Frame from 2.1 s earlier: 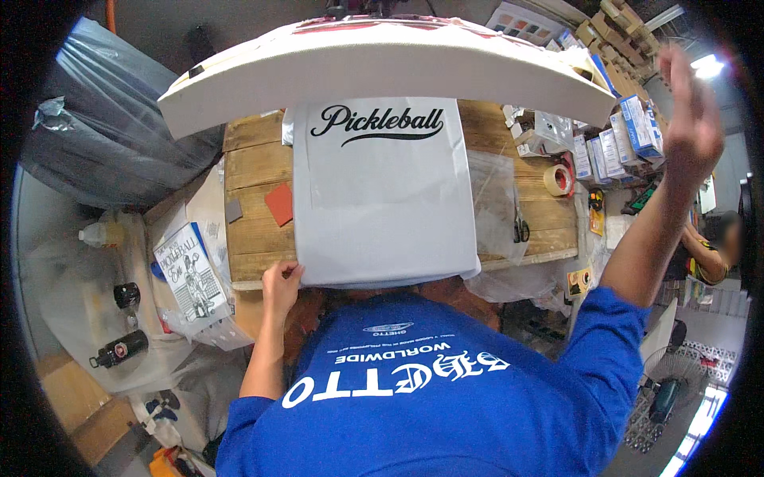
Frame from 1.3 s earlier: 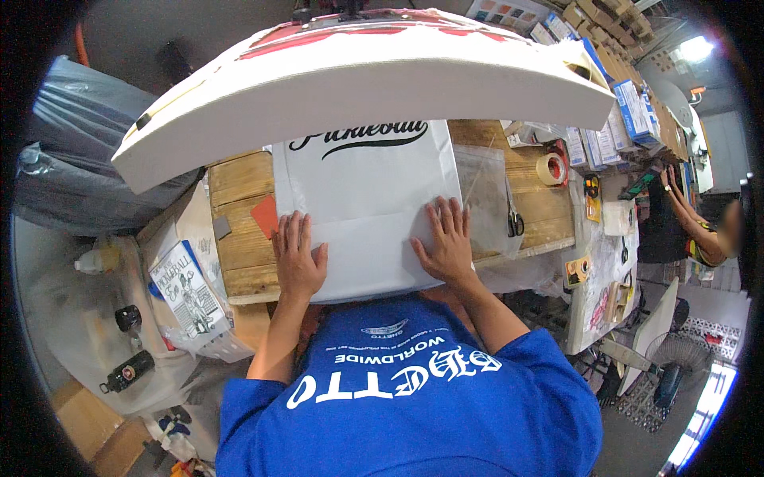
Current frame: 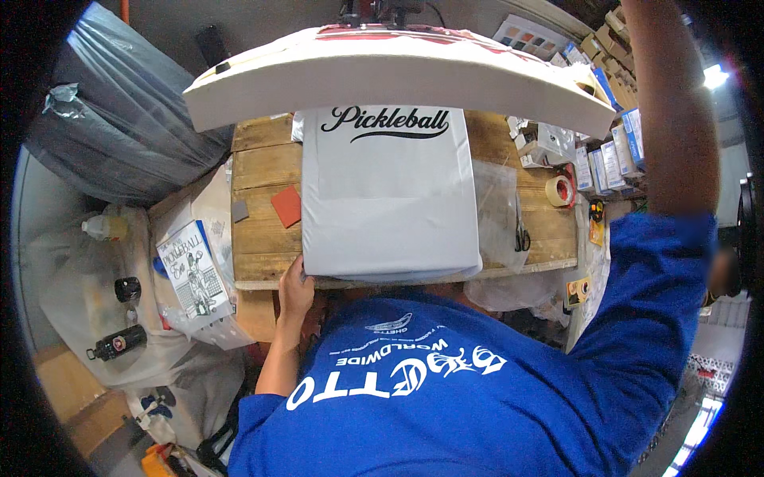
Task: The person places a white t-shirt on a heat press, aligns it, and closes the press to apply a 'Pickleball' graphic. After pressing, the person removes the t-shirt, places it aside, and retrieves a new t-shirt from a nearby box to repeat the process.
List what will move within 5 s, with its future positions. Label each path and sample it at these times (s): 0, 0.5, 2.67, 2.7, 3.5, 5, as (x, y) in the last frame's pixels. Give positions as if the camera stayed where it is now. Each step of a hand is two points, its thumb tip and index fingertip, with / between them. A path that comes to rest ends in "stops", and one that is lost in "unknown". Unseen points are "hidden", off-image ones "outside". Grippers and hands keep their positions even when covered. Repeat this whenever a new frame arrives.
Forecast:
white t-shirt with Pickleball lettering: (389, 193) (399, 242) stops
red and white heat press lid with handle: (396, 69) (377, 124) hidden hidden hidden (397, 139)
translucent transfer film: hidden hidden outside outside outside (498, 200)
left hand: (312, 276)/(307, 253) (319, 258)/(311, 239) (451, 459)/(468, 466) (450, 457)/(468, 464) outside (409, 219)/(412, 188)
right hand: outside outside (447, 469)/(454, 471) (446, 470)/(453, 471) outside (468, 227)/(468, 217)

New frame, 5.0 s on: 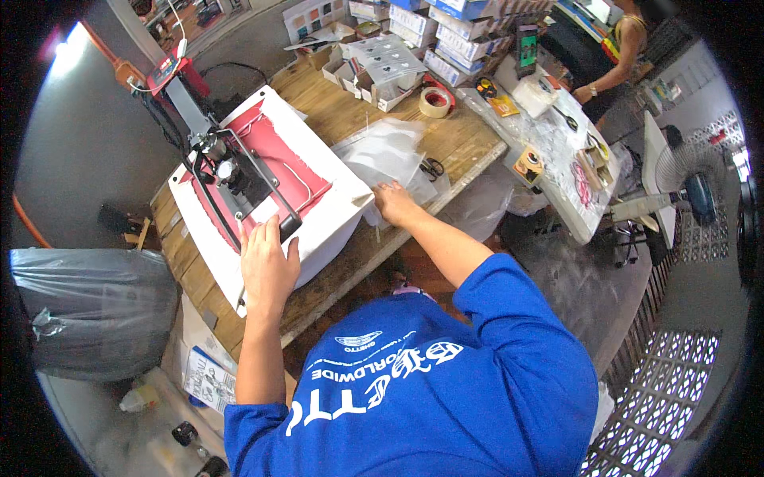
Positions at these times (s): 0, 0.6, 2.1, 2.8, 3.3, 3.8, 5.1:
white t-shirt with Pickleball lettering: (334, 253) (334, 253) (334, 253) (334, 253) (334, 253) (334, 253) (426, 287)
red and white heat press lid with handle: (265, 185) (279, 175) (227, 172) (235, 162) (235, 177) (179, 117) (179, 117)
black-handled scissors: (430, 167) (434, 144) hidden (482, 128) stops
left hand: (292, 241)/(275, 219) (288, 243)/(278, 247) (320, 246)/(321, 235) (314, 239)/(313, 226) (316, 247)/(315, 227) (243, 279)/(253, 270) (222, 390)/(211, 326)
right hand: (376, 201)/(373, 193) (440, 166)/(445, 152) (295, 254)/(263, 254) (284, 254)/(253, 253) (282, 253)/(241, 246) (435, 200)/(438, 202) (557, 235)/(539, 229)

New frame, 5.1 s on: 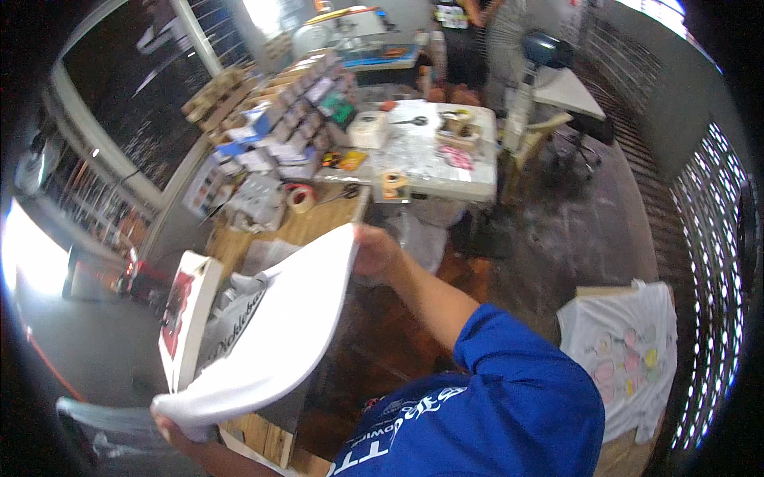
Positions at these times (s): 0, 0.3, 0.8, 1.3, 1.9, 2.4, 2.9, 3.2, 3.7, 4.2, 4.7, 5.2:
white t-shirt with Pickleball lettering: (269, 328) (546, 236) (670, 350) (625, 360) hidden hidden hidden hidden hidden hidden hidden hidden
plain white t-shirt: hidden hidden hidden hidden outside outside outside outside outside (260, 447) (354, 393) (344, 405)
cardboard shirt insert: hidden hidden hidden hidden hidden hidden hidden hidden hidden (314, 411) (353, 273) (306, 253)
left hand: (166, 416)/(168, 392) (281, 243)/(307, 212) (614, 283)/(611, 286) (483, 358)/(477, 357) outside outside outside outside outside (297, 470)/(287, 474) (352, 423)/(351, 417) (328, 422)/(324, 419)
right hand: (362, 227)/(337, 237) (693, 262)/(683, 235) (656, 442)/(655, 435) (544, 348)/(553, 337) (388, 383)/(387, 374) outside outside outside outside (318, 414)/(283, 411) (383, 260)/(381, 253) (398, 378)/(391, 377)

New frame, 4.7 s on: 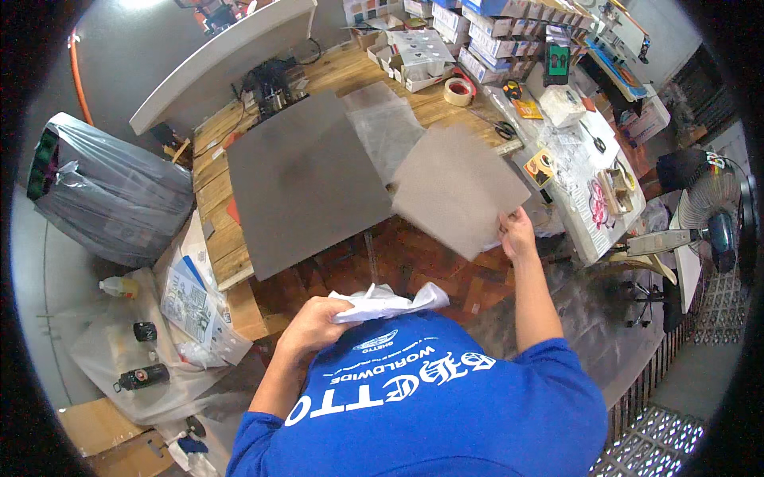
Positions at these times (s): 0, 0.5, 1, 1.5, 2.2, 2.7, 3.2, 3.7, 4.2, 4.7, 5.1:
plain white t-shirt: (384, 304) (361, 300) (338, 277) (295, 184) (315, 204) (322, 212) (322, 215) (325, 214) stops
cardboard shirt insert: (457, 191) (436, 135) stops
small red square pad: (233, 211) (233, 211) (233, 211) (233, 211) (233, 211) (233, 211) (214, 161) (284, 154) hidden hidden hidden
left hand: (355, 325)/(358, 318) (334, 305)/(332, 298) (263, 301)/(260, 297) (199, 194)/(197, 190) (245, 256)/(249, 265) (245, 230)/(238, 235) (220, 170)/(217, 164) (289, 161)/(289, 154) (289, 169)/(285, 167) (295, 184)/(288, 184) (296, 198)/(287, 171)
right hand: (495, 213)/(497, 204) (413, 309)/(405, 301) (444, 246)/(436, 241) (381, 99)/(390, 93) (417, 176)/(422, 185) (363, 157)/(366, 151) (311, 164)/(312, 158) (312, 158)/(309, 154) (313, 159)/(311, 155) (315, 171)/(317, 167) (324, 189)/(315, 159)

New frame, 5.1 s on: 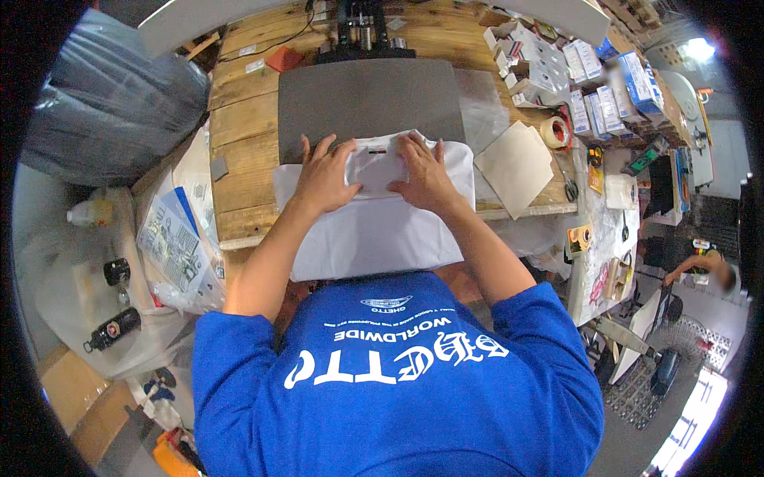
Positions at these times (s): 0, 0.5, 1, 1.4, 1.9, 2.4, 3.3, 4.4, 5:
plain white t-shirt: (374, 211) (401, 205) (433, 160) stops
left hand: (356, 187)/(354, 145) (340, 181)/(345, 139) (282, 167)/(268, 152) (306, 189)/(287, 175) (314, 201)/(290, 190) (318, 201)/(291, 193) (320, 204)/(297, 196) (322, 210)/(297, 201) (326, 211)/(305, 203)
right hand: (393, 188)/(395, 146) (472, 160)/(484, 141) (668, 153)/(668, 154) (679, 125)/(678, 124) (667, 121)/(662, 112) (661, 104)/(660, 105) (674, 114)/(674, 115) (660, 82)/(652, 95) (656, 74)/(652, 89)

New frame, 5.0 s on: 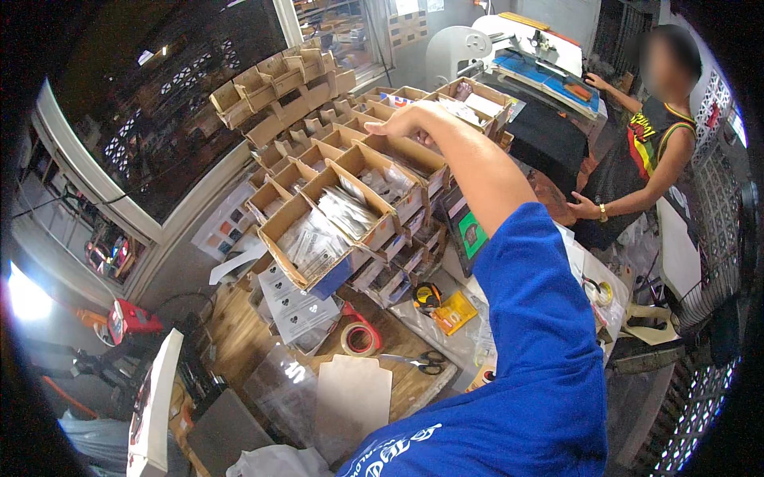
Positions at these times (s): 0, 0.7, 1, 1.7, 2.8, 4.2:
bunch of clear printed labels: hidden (429, 131) (427, 129) hidden (446, 137) (446, 137)
left hand: outside outside outside outside (375, 137)/(381, 130) (414, 161)/(414, 168)
right hand: (364, 127)/(399, 135) (438, 130)/(440, 120) (431, 127)/(440, 124) (424, 144)/(432, 148) (455, 323)/(462, 320) (457, 330)/(463, 326)

